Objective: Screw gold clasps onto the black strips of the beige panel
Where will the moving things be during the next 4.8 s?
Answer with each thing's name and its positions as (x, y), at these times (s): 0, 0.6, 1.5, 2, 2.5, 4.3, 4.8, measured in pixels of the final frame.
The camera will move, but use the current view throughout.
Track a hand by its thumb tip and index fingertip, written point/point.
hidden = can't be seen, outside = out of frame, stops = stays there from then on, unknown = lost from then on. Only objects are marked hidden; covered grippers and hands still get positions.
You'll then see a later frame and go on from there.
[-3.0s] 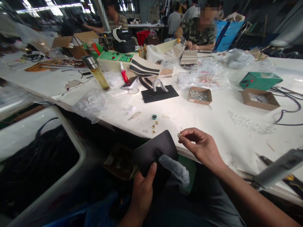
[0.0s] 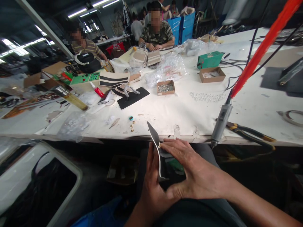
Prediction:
beige panel with black strips and black back: (158, 151) (171, 171) (176, 153) (172, 157) (170, 157) (170, 141) (170, 138)
gold clasp: (160, 146) (168, 165) hidden hidden hidden hidden hidden
left hand: (180, 183)/(156, 152) (161, 171)/(152, 159) (170, 131)/(166, 125) (169, 130)/(168, 126) (168, 131)/(168, 127) (168, 128)/(170, 126) (169, 127)/(170, 125)
right hand: (169, 193)/(159, 146) (184, 177)/(169, 165) (175, 131)/(178, 134) (172, 129)/(175, 133) (173, 129)/(178, 132) (224, 97)/(224, 103) (213, 100)/(215, 101)

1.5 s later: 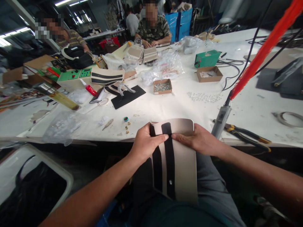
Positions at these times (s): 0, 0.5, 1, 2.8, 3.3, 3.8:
beige panel with black strips and black back: (174, 161) (169, 162) (168, 162) (167, 144) (167, 141) (168, 141)
left hand: (168, 136)/(163, 128) (166, 133)/(165, 128) (166, 134)/(166, 129) (166, 130)/(167, 128) stops
right hand: (173, 137)/(177, 139) (169, 131)/(173, 136) (170, 132)/(176, 134) (222, 99)/(222, 105) (210, 101)/(212, 102) (222, 98)/(224, 98)

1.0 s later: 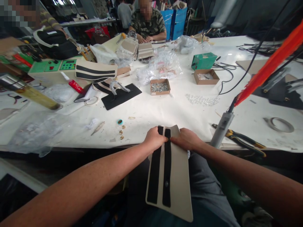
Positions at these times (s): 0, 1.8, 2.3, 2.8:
beige panel with black strips and black back: (169, 172) (168, 151) (169, 149) (169, 148)
right hand: (171, 138)/(177, 140) (223, 104)/(222, 110) (208, 104)/(210, 105) (220, 102)/(221, 102)

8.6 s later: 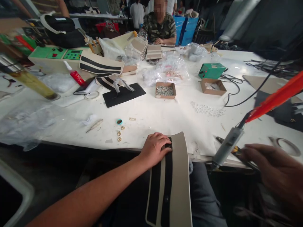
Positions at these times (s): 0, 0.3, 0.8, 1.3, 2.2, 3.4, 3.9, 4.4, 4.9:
beige panel with black strips and black back: (169, 184) (170, 188) (171, 184) (171, 186) hidden (174, 188) (172, 184) stops
grey electric screwdriver: (227, 146) (227, 146) (227, 146) (227, 146) (227, 146) (226, 143) (200, 122) (193, 126) (192, 127)
small silver backing plate: hidden (168, 139) hidden hidden hidden (170, 146) stops
left hand: (171, 150)/(171, 145) (171, 150)/(171, 144) (171, 149)/(170, 144) (171, 149)/(170, 143) (164, 148)/(166, 143) (170, 150)/(171, 144) stops
right hand: (234, 157)/(230, 150) (172, 142)/(170, 144) (171, 144)/(170, 147) (170, 145)/(169, 148) (169, 146)/(167, 146) (213, 144)/(219, 144) (177, 125)/(179, 125) (168, 129)/(172, 137) (165, 131)/(173, 141)

